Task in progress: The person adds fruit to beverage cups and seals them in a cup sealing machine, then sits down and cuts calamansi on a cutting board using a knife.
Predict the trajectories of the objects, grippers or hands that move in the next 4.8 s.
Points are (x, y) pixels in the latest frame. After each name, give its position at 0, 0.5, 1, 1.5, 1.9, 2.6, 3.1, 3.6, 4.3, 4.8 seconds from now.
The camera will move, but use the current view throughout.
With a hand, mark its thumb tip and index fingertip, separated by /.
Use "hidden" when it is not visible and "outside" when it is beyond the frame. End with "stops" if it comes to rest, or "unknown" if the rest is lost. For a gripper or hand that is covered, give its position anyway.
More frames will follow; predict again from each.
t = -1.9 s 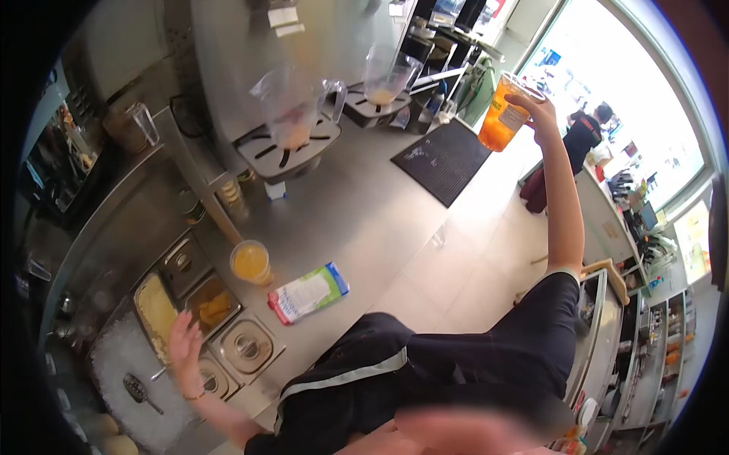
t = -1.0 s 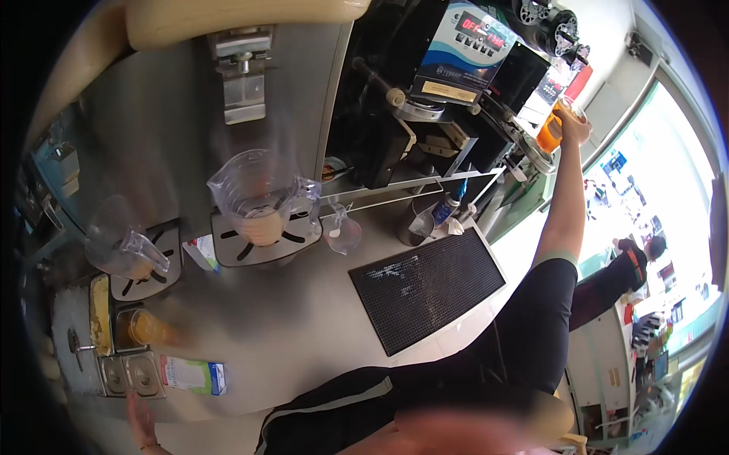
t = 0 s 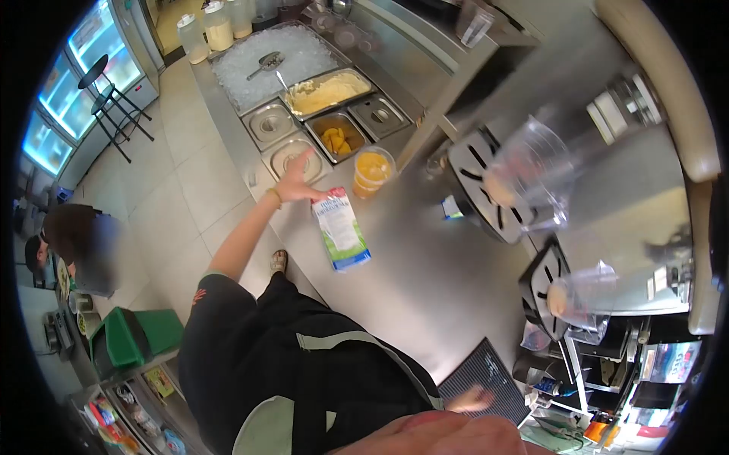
plastic cup of yellow tea: (371, 172) (372, 165) (265, 97) (191, 122) (175, 145) (171, 156) (172, 159) (184, 149) (201, 127) (219, 113)
metal tongs: hidden hidden hidden hidden (281, 148) (291, 153) (313, 140) (346, 139) (298, 167) (299, 172)
steel pan lid: (293, 160) (293, 160) (293, 160) (293, 160) (293, 160) (283, 165) (289, 111) (320, 125) (290, 104) (290, 104)
left hand: (324, 197)/(310, 148) (370, 183)/(376, 151) (270, 113)/(266, 77) (199, 127)/(189, 113) (186, 150)/(171, 136) (181, 159)/(167, 147) (183, 161)/(169, 148) (193, 151)/(182, 138) (210, 130)/(201, 115) (223, 112)/(222, 99)
right hand: (481, 384)/(491, 391) (381, 236)/(387, 236) (328, 139)/(337, 135) (345, 131)/(353, 130) (281, 167)/(292, 160) (293, 164)/(302, 163) (316, 122)/(316, 126) (347, 134)/(357, 132) (296, 176)/(309, 168) (297, 176)/(310, 170)

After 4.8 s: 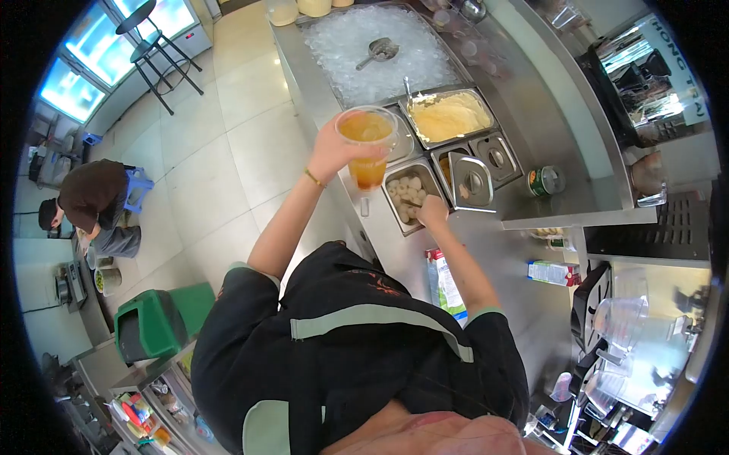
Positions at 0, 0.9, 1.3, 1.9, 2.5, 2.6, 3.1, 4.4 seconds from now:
plastic cup of yellow tea: (367, 143) (397, 138) (408, 134) (421, 140) (380, 133) (374, 134) (403, 152) outside
metal tongs: (413, 206) (456, 163) (474, 153) (490, 171) (411, 194) (417, 194) (446, 175) hidden
peeled white lychee: hidden (432, 132) (450, 127) (436, 142) (396, 132) (390, 133) (418, 157) outside
peeled white lychee: hidden hidden hidden hidden hidden hidden (424, 143) outside
left hand: (380, 150)/(366, 118) (409, 158)/(405, 117) (419, 153)/(415, 115) (430, 159)/(426, 120) (393, 150)/(385, 108) (386, 152)/(379, 110) (413, 176)/(410, 131) outside
right hand: (412, 211)/(425, 206) (460, 179)/(466, 174) (477, 167)/(477, 165) (502, 183)/(499, 199) (408, 198)/(421, 202) (417, 198)/(428, 204) (455, 177)/(467, 188) outside

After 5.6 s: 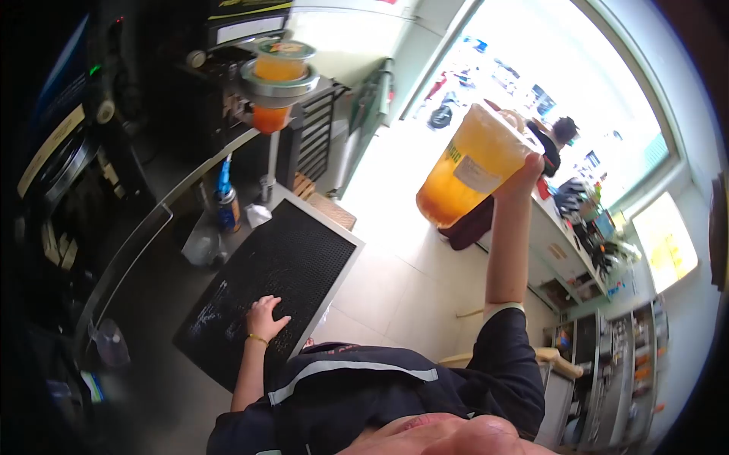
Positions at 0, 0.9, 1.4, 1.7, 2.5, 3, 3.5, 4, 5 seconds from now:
plastic cup of orange tea: (277, 85) (281, 44) (255, 164) (269, 207) (311, 203) (356, 210) (333, 229) (300, 234) hidden
plastic cup of yellow tea: (475, 166) (377, 18) (316, 12) (282, 49) (301, 86) (301, 86) (301, 86) (301, 86) hidden
left hand: (288, 317)/(278, 298) (312, 30)/outside (293, 154)/(274, 79) (293, 191)/(259, 152) (341, 177)/(303, 160) (356, 178)/(335, 162) (346, 194)/(330, 183) (316, 240)/(300, 216) outside
right hand: (530, 157)/(494, 112) outside outside (279, 25)/(283, 23) (325, 246)/(329, 189) (395, 225)/(348, 217) (361, 237)/(333, 234) (375, 378)/(378, 377) outside

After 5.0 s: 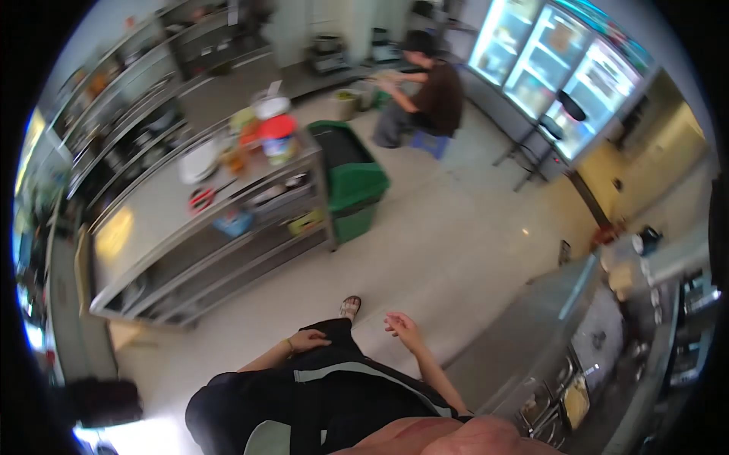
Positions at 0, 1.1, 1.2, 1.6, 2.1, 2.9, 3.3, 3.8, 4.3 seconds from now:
left hand: (325, 342)/(325, 339) (438, 155)/(428, 156) (423, 147)/(410, 150) (386, 104)/(374, 106) (341, 90)/(334, 94) (293, 56)/(284, 64) (309, 51)/(304, 56) (339, 45)/(340, 47) (347, 37)/(347, 38)
right hand: (390, 321)/(388, 317) (484, 162)/(483, 168) (471, 136)/(470, 140) (388, 64)/(369, 74) (340, 67)/(333, 77) (315, 58)/(318, 66) (328, 47)/(331, 59) (338, 47)/(342, 61) (333, 46)/(331, 48)

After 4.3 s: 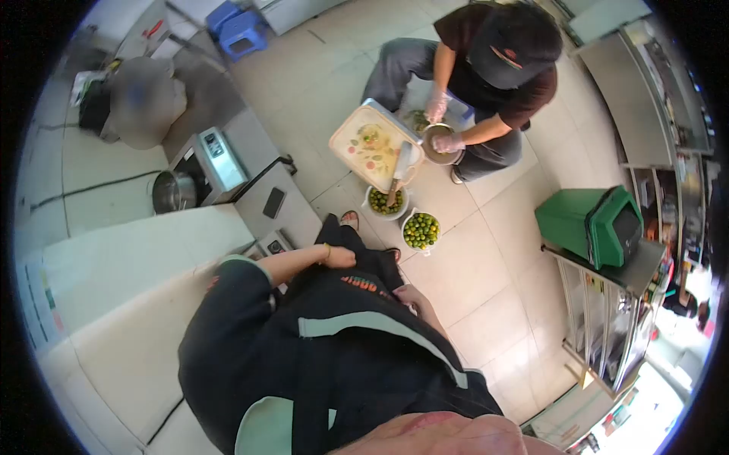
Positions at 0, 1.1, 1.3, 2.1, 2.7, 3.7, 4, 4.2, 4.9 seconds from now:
wooden-handled knife: (400, 173) (400, 173) (400, 173) (400, 173) (401, 172) (391, 191) (387, 188) (386, 187) (383, 181)
green calamansi: hidden (368, 137) (368, 137) (368, 138) (367, 138) (388, 164) stops
left hand: (346, 269)/(342, 267) (291, 181)/(272, 184) (292, 193)/(274, 194) (333, 205)/(315, 187) (363, 141)/(366, 135) (386, 169)/(388, 167) (385, 162)/(386, 162) stops
right hand: (390, 296)/(390, 298) (399, 271)/(398, 261) (397, 273)/(399, 263) (377, 212)/(388, 202) (389, 194)/(400, 187) (384, 210)/(388, 208) (380, 208)/(384, 207) (379, 207)/(384, 206) (375, 202)/(380, 203)

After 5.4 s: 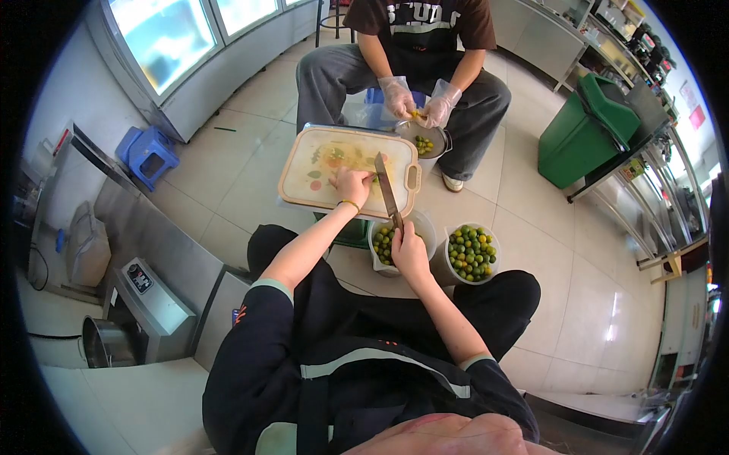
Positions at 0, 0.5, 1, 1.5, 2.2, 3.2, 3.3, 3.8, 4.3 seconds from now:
wooden-handled knife: (387, 193) (382, 184) (388, 203) (418, 202) (389, 209) (374, 202) (372, 200) (365, 202) (413, 183)
left hand: (369, 178)/(371, 178) (369, 179)/(371, 180) (364, 178)/(366, 177) (422, 256)/(423, 246) (417, 262)/(411, 258) (350, 186)/(350, 184) (350, 186)/(351, 184) (350, 184)/(350, 182) (410, 259)/(410, 250)
right hand: (397, 230)/(404, 227) (391, 218)/(396, 217) (399, 240)/(407, 239) (426, 237)/(432, 232) (406, 241)/(411, 230) (390, 235)/(395, 230) (388, 234)/(394, 232) (375, 240)/(383, 238) (426, 222)/(430, 221)

